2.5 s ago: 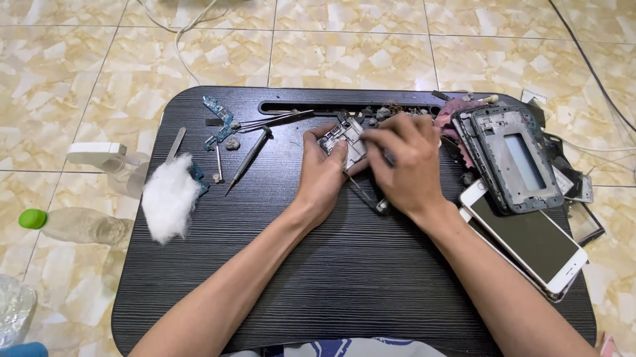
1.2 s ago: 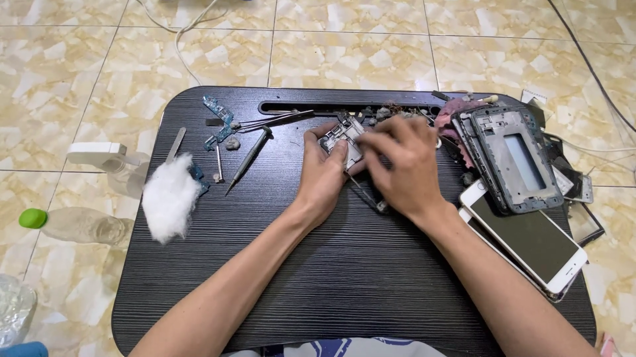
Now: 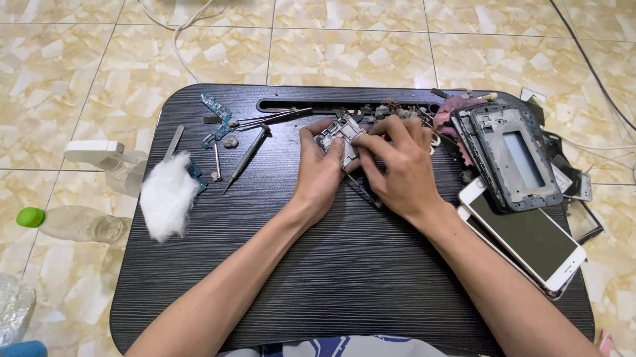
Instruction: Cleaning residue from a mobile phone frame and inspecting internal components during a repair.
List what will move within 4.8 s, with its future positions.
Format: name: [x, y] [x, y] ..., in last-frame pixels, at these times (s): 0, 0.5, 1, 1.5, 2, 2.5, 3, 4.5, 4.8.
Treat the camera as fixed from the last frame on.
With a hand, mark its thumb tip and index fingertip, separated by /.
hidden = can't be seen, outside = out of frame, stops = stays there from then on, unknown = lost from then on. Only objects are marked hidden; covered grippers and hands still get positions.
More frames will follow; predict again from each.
silver phone mid-frame: [354, 154] [356, 149] [373, 145] [364, 134] [360, 138] stops
left hand: [340, 142]/[330, 123] [334, 134]/[329, 115] [353, 131]/[350, 126] [337, 134]/[335, 125] [340, 144]/[339, 125] [344, 150]/[335, 127] stops
right hand: [361, 147]/[358, 145] [380, 132]/[372, 131] [400, 115]/[389, 112] [377, 134]/[370, 128] [367, 140]/[361, 132] [363, 145]/[359, 141] [360, 147]/[357, 146] [368, 141]/[364, 139] [357, 151]/[353, 149]

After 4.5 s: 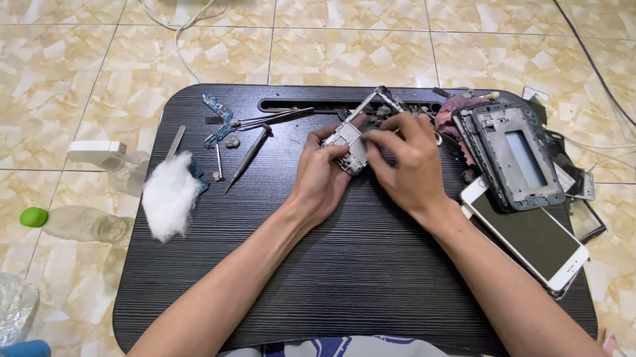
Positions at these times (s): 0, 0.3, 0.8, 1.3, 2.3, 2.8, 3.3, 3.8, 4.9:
silver phone mid-frame: [360, 136] [359, 135] [362, 134] [358, 144] [353, 156] [354, 156] [356, 146] [337, 156] [333, 170]
left hand: [346, 151]/[336, 127] [346, 150]/[337, 127] [346, 145]/[337, 123] [334, 123]/[335, 109] [339, 123]/[347, 117] [339, 123]/[348, 118] [350, 126]/[328, 112] [338, 128]/[322, 98] [353, 155]/[353, 106]
right hand: [370, 140]/[366, 138] [358, 150]/[355, 148] [392, 130]/[381, 125] [369, 147]/[361, 144] [359, 159]/[354, 158] [360, 158]/[354, 157] [388, 131]/[379, 127] [397, 125]/[386, 119] [372, 143]/[364, 141]

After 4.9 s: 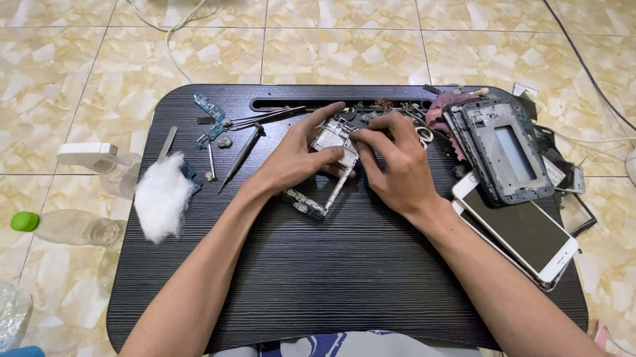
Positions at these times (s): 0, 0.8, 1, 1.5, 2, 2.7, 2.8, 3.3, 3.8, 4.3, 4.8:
silver phone mid-frame: [325, 166] [325, 165] [326, 164] [325, 165] [325, 165] [349, 158] [350, 158] [351, 156] [351, 158] [348, 158] [320, 172]
left hand: [344, 150]/[344, 102] [344, 150]/[346, 105] [343, 150]/[346, 105] [344, 150]/[345, 105] [343, 147]/[344, 104] [343, 141]/[326, 113] [345, 138]/[321, 108] [346, 143]/[327, 117] [351, 151]/[333, 117] [345, 146]/[326, 119] [315, 150]/[307, 113]
right hand: [363, 139]/[355, 136] [366, 136]/[356, 134] [360, 142]/[352, 139] [360, 139]/[354, 137] [356, 144]/[348, 141] [370, 129]/[360, 124] [372, 127]/[364, 121] [354, 138]/[348, 132] [358, 137]/[348, 136] [352, 140]/[341, 140] [378, 168]/[370, 166]

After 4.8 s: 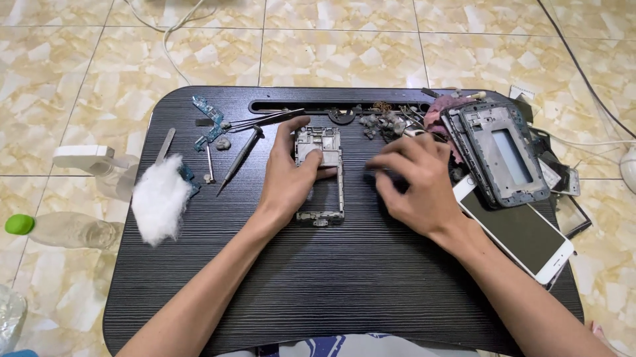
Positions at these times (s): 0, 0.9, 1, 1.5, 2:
silver phone mid-frame: [320, 174] [290, 187] [287, 188] stops
black metal tweezers: [268, 118] [268, 118] [268, 118] [252, 118] [254, 119]
left hand: [316, 151]/[307, 114] [285, 156]/[273, 128] [278, 157]/[263, 134] [273, 159]/[255, 136] [268, 154]/[254, 138]
right hand: [378, 169]/[371, 167] [285, 115]/[279, 103] [271, 114]/[266, 101] [267, 113]/[267, 112] [266, 116]/[266, 111]

